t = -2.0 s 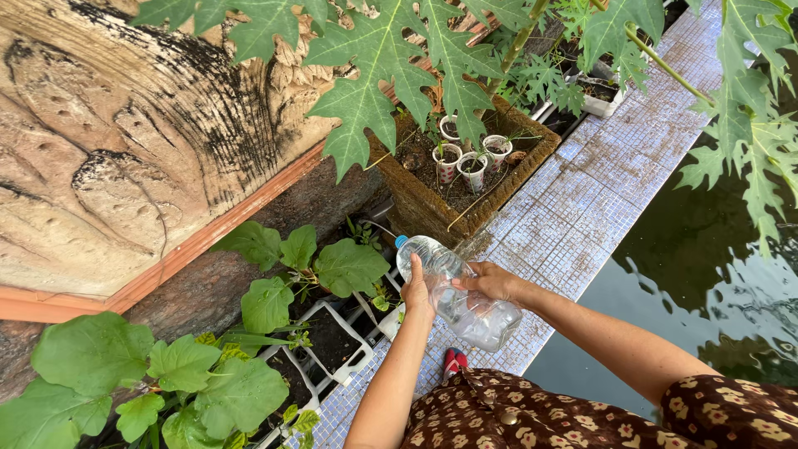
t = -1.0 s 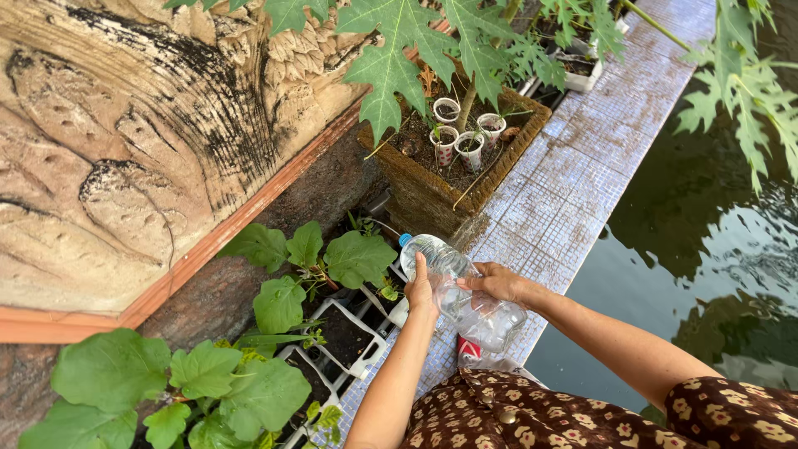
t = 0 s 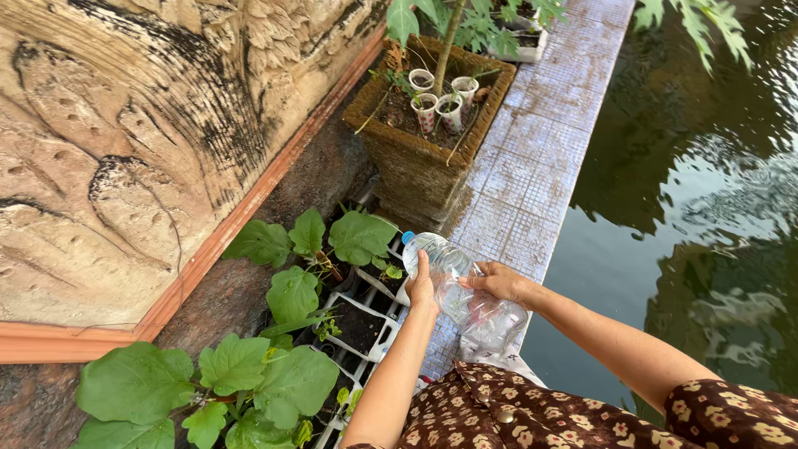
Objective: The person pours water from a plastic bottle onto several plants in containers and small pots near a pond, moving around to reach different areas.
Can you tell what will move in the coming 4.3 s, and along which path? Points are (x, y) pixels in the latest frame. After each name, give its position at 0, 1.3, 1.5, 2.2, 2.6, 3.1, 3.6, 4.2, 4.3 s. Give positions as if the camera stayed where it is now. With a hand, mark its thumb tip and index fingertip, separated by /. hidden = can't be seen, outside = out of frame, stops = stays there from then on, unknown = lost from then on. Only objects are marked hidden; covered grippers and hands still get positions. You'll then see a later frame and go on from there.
clear plastic bottle with blue cap: (463, 291) (484, 252) (498, 231) (516, 194) (510, 183) (502, 195) (496, 194) stops
left hand: (421, 252)/(435, 267) (448, 203)/(458, 214) (463, 180)/(473, 191) (481, 148)/(497, 161) (471, 133)/(492, 145) (465, 143)/(480, 157) (459, 148)/(473, 162) stops
right hand: (461, 280)/(466, 279) (488, 246)/(492, 251) (508, 223)/(507, 220) (530, 195)/(526, 181) (521, 179)/(519, 174) (514, 180)/(514, 181) (507, 179)/(510, 179) (505, 171)/(504, 177) (505, 172)/(505, 177)

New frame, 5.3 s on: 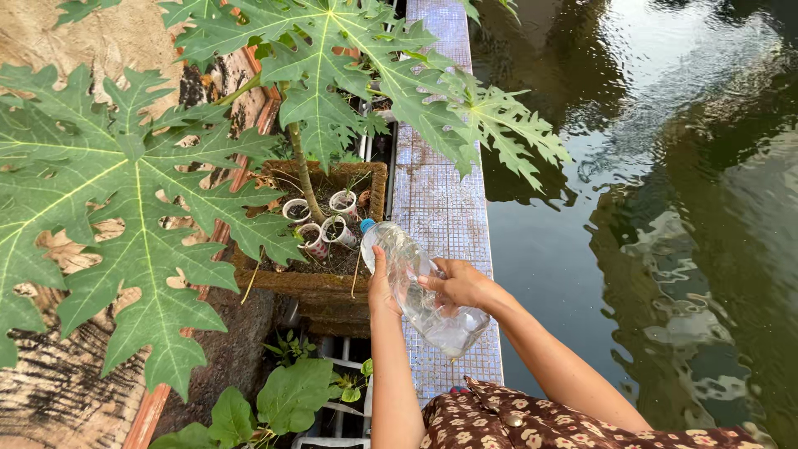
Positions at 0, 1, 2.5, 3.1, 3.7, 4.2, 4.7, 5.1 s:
clear plastic bottle with blue cap: (424, 288) (425, 285) (421, 305) (408, 307) (396, 313) (381, 320) (378, 322) (385, 326)
left hand: (374, 249)/(397, 245) (376, 245)/(398, 244) (371, 268)/(392, 265) (355, 274)/(379, 276) (341, 282)/(366, 282) (325, 291)/(351, 290) (322, 291)/(349, 290) (329, 294)/(361, 287)
right hand: (419, 278)/(426, 279) (421, 276)/(429, 277) (416, 295)/(431, 283) (400, 299)/(411, 300) (386, 307)/(394, 305) (371, 314)/(380, 309) (366, 317)/(377, 307) (374, 327)/(390, 316)

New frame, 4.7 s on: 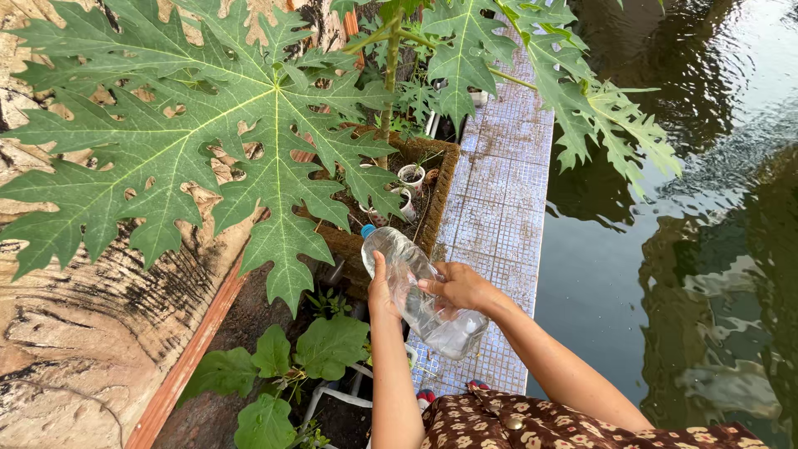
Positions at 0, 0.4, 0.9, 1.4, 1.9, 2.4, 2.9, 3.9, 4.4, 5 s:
clear plastic bottle with blue cap: (424, 293) (431, 298) (447, 297) (450, 289) (448, 287) (446, 286) (454, 282) (452, 279) (455, 277) (446, 281)
left hand: (374, 253)/(397, 258) (381, 257)/(410, 258) (410, 257)/(427, 265) (419, 251)/(426, 261) (418, 250)/(424, 260) (413, 247)/(424, 264) (394, 246)/(392, 252) (337, 236)/(342, 238) (352, 228)/(356, 227) (376, 230)/(382, 228)
right hand: (421, 283)/(429, 278) (426, 295)/(439, 289) (446, 304)/(453, 290) (449, 288)/(456, 287) (441, 283)/(451, 286) (438, 277)/(447, 286) (446, 274)/(454, 282) (445, 276)/(459, 280) (448, 273)/(462, 279) (437, 267)/(451, 270)

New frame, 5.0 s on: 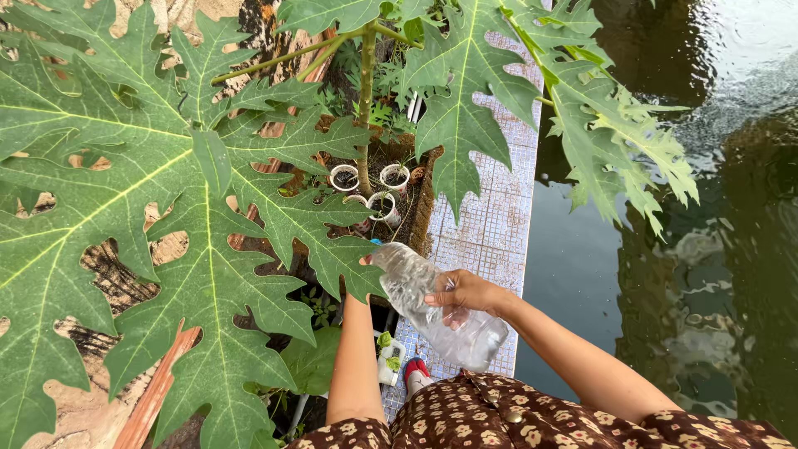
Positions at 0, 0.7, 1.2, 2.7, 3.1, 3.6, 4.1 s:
clear plastic bottle with blue cap: (438, 306) (438, 310) (416, 299) (398, 310) (398, 313) (399, 316) (403, 317)
left hand: (360, 243)/(367, 240) (341, 221)/(346, 217) (341, 239)/(357, 230) (359, 271)/(364, 266) (358, 271)/(367, 266) (356, 271)/(368, 266) (360, 267)/(376, 267)
right hand: (427, 300)/(443, 301) (423, 298)/(434, 301) (402, 293)/(416, 296) (386, 309)/(400, 297) (386, 312)/(400, 301) stops

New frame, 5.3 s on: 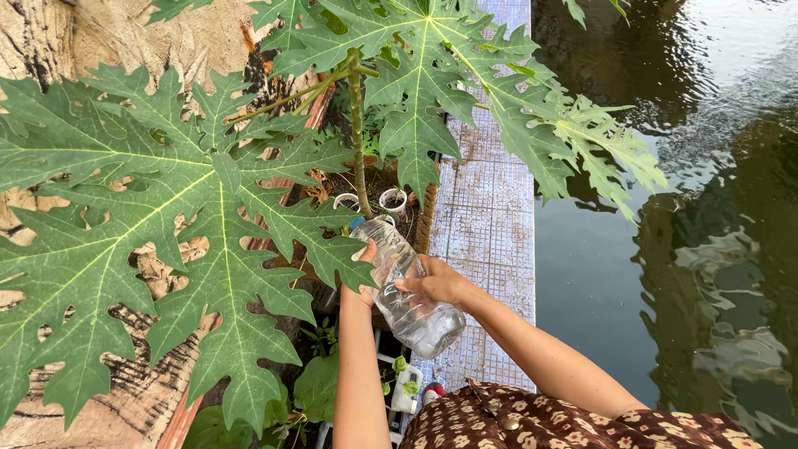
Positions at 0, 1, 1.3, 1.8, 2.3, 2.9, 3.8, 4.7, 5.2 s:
clear plastic bottle with blue cap: (405, 287) (401, 270) (404, 267) (420, 270) (431, 274) (437, 277) (440, 276) (450, 268) (447, 257)
left hand: (370, 242)/(380, 239) (368, 222)/(389, 226) (370, 221)/(390, 225) (389, 223)/(398, 230) (397, 225)/(418, 228) (406, 229)/(416, 233) (411, 231)/(417, 230) (421, 220)/(425, 220) (418, 209)/(418, 204)
right hand: (397, 282)/(412, 278) (395, 263)/(404, 260) (398, 259)/(406, 257) (413, 260)/(422, 259) (425, 261)/(433, 253) (436, 271)/(443, 260) (439, 265)/(443, 259) (448, 264)/(454, 259) (445, 258)/(452, 249)

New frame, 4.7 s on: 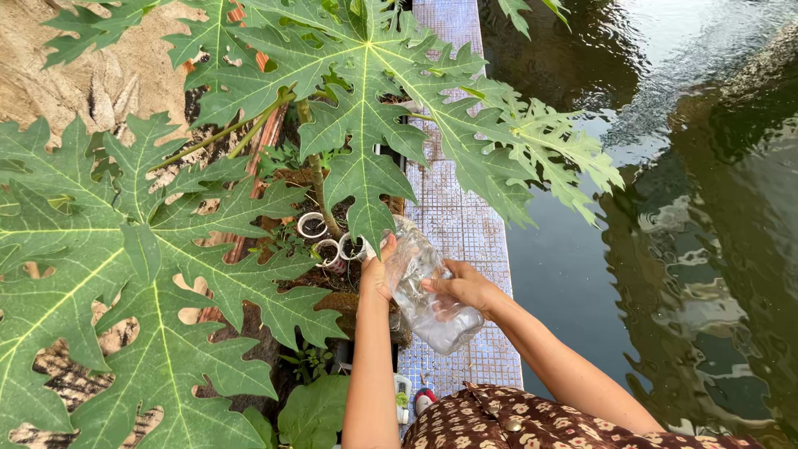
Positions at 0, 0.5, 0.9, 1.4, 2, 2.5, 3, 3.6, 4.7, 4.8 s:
clear plastic bottle with blue cap: (428, 284) (423, 274) (423, 275) (420, 291) (413, 297) (393, 299) (379, 307) (380, 317) (390, 331) (392, 332)
left hand: (392, 237)/(397, 235) (388, 227)/(388, 221) (388, 227)/(388, 221) (385, 238)/(397, 243) (376, 249)/(387, 250) (354, 248)/(371, 248) (334, 260)/(351, 256) (328, 287)/(340, 278) (340, 299)/(345, 292) (348, 305)/(346, 294)
right hand: (425, 283)/(431, 274) (421, 278)/(427, 266) (421, 279)/(426, 269) (419, 290)/(423, 280) (411, 297)/(416, 287) (390, 302)/(398, 290) (371, 311)/(379, 300) (371, 319)/(380, 308) (388, 335)/(391, 320) (390, 335)/(395, 312)

